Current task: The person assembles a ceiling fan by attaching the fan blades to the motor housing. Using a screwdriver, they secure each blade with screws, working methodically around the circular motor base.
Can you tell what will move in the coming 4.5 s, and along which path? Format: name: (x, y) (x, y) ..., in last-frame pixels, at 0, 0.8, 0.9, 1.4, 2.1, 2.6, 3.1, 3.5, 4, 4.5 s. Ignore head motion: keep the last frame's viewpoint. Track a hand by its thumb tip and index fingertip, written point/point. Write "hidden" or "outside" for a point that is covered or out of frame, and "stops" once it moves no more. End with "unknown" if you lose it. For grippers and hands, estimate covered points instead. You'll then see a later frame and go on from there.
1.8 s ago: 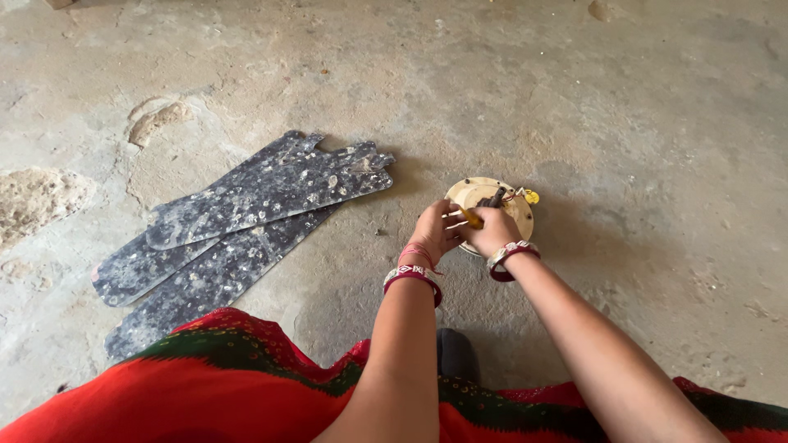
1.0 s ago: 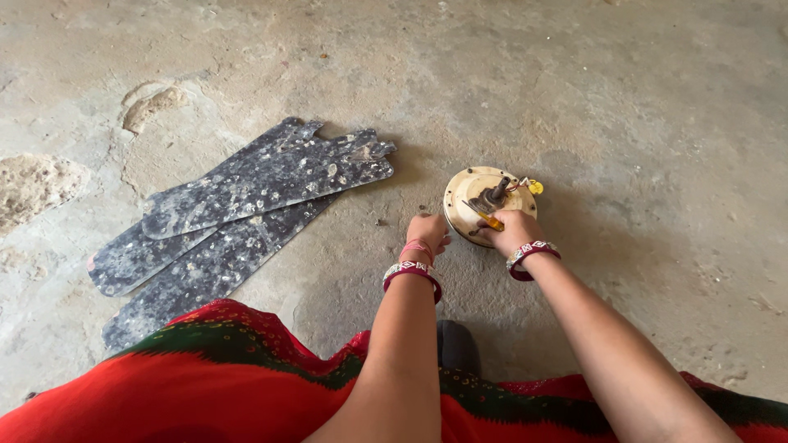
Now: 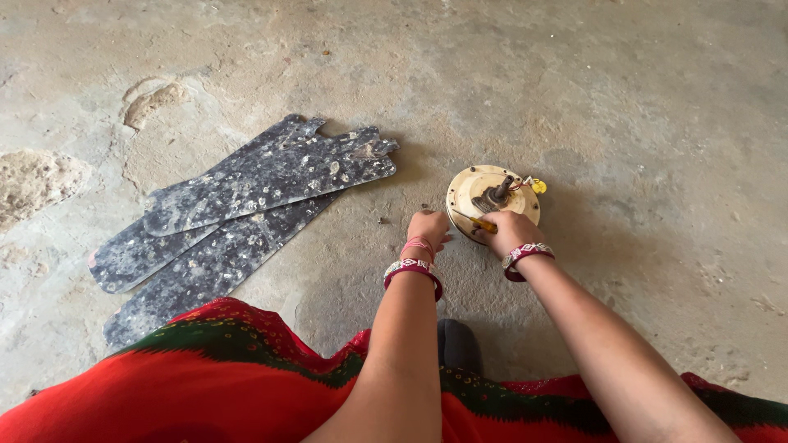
yellow-handled screwdriver: (480, 223) (502, 215) (496, 221) (471, 227) (504, 215) (504, 215) (500, 215) (484, 209) (479, 217) (483, 216)
left hand: (442, 219)/(445, 221) (444, 219)/(446, 224) (443, 217)/(446, 223) (429, 220)/(434, 224) (433, 218)/(440, 223) (433, 218)/(440, 224) (436, 216)/(440, 219) (435, 217)/(439, 223) (467, 225)/(462, 209) (481, 226)/(476, 207)
right hand: (476, 234)/(482, 221) (497, 220)/(499, 214) (489, 225)/(493, 218) (487, 236)/(475, 224) (506, 221)/(503, 213) (510, 222)/(505, 212) (507, 219)/(499, 206) (486, 204)/(481, 197) (482, 205)/(485, 203) (492, 215)/(483, 209)

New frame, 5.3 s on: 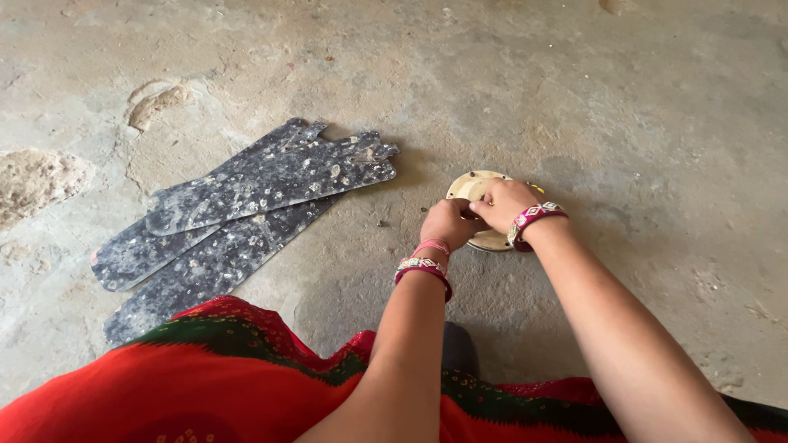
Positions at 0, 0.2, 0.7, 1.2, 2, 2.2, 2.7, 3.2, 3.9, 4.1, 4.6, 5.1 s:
left hand: (488, 226)/(476, 215) (487, 226)/(478, 214) (456, 226)/(455, 219) (443, 230)/(445, 225) (452, 239)/(464, 233) (452, 237)/(462, 235) (454, 245)/(464, 238) (476, 232)/(466, 210) (460, 221)/(463, 208) (442, 221)/(448, 223) (449, 226)/(457, 222) (454, 220)/(450, 231)
right hand: (477, 207)/(486, 203) (491, 207)/(487, 205) (474, 219)/(467, 209) (487, 224)/(487, 213) (477, 226)/(498, 217) (486, 223)/(497, 217) (485, 219)/(497, 216) (487, 219)/(502, 217) (492, 216)/(500, 213) (488, 217)/(495, 216) (478, 214)/(498, 218) (478, 221)/(483, 208)

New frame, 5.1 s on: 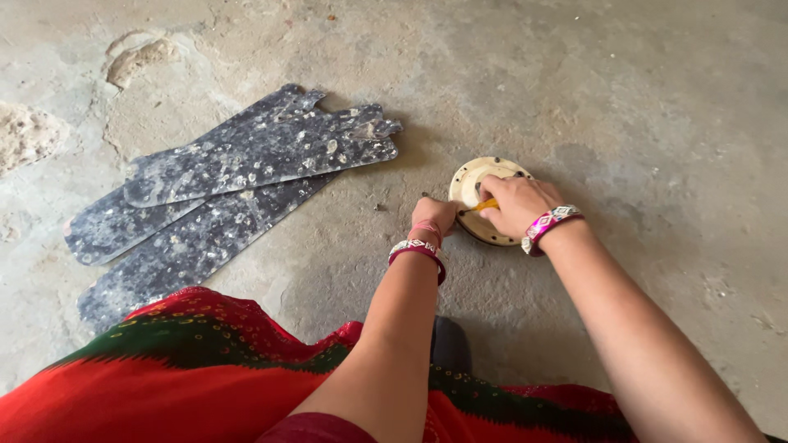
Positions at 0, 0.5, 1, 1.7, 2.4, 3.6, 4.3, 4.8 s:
yellow-handled screwdriver: (486, 206) (488, 222) (493, 222) (511, 220) (499, 223) (496, 225) (506, 230) (507, 225)
cream round fan motor housing: (492, 199) (496, 193) stops
left hand: (456, 206)/(450, 217) (470, 223)/(468, 229) (469, 223)/(468, 230) (476, 225)/(475, 232) (474, 226)/(472, 234) (474, 227)/(472, 235) (470, 227)/(470, 235) (482, 229)/(477, 238)
right hand: (484, 211)/(490, 197) (500, 215)/(505, 216) (504, 214)/(507, 217) (521, 223)/(525, 213) (510, 218)/(531, 222) (506, 222)/(527, 223) (509, 222)/(522, 234) (527, 220)/(530, 224)

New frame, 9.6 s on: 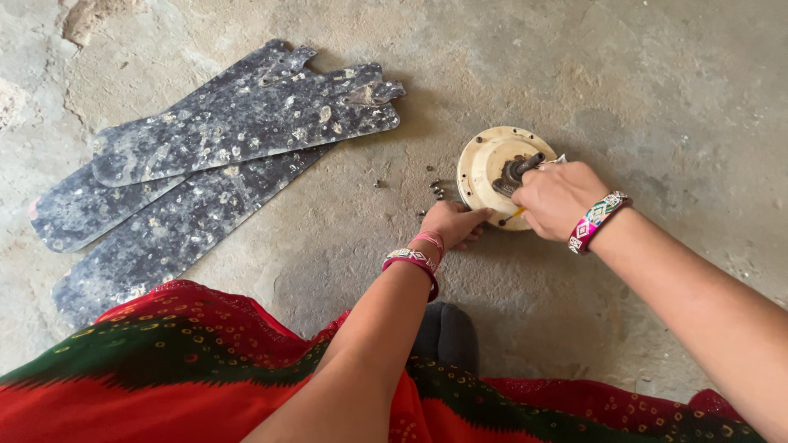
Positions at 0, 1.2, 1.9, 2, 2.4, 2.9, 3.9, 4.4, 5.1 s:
left hand: (490, 212)/(480, 227) (489, 213)/(481, 227) (488, 213)/(479, 225) (487, 212)/(479, 225) (485, 210)/(474, 226) (486, 206)/(478, 221) (481, 203)/(491, 193) (478, 215)/(469, 187) (480, 206)/(469, 215)
right hand: (528, 207)/(532, 207) (520, 218)/(539, 219) (529, 218)/(536, 217) (528, 221)/(539, 222) (514, 225)/(522, 220) (528, 222)/(528, 211) (525, 217)/(536, 220) (535, 221)/(537, 221) (537, 229)/(539, 233)

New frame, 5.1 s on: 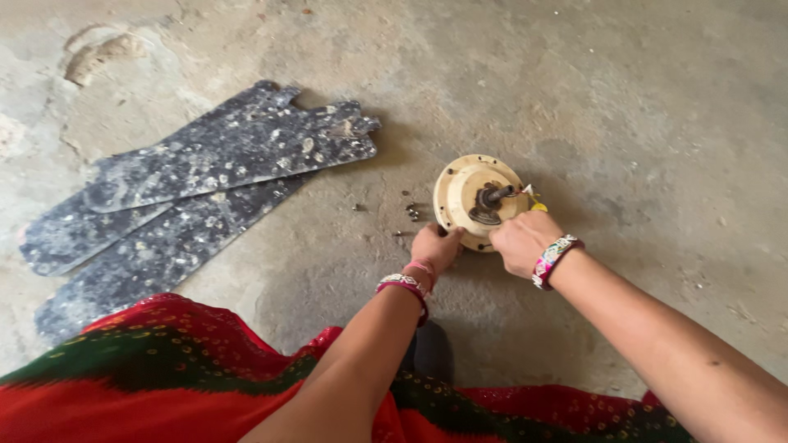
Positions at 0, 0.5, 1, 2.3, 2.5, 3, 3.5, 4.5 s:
right hand: (511, 247)/(514, 250) (503, 247)/(513, 255) (525, 220)/(532, 219) (522, 240)/(517, 233) (521, 242)/(514, 235) (510, 252)/(512, 257) (498, 245)/(509, 257) (508, 258)/(509, 258)

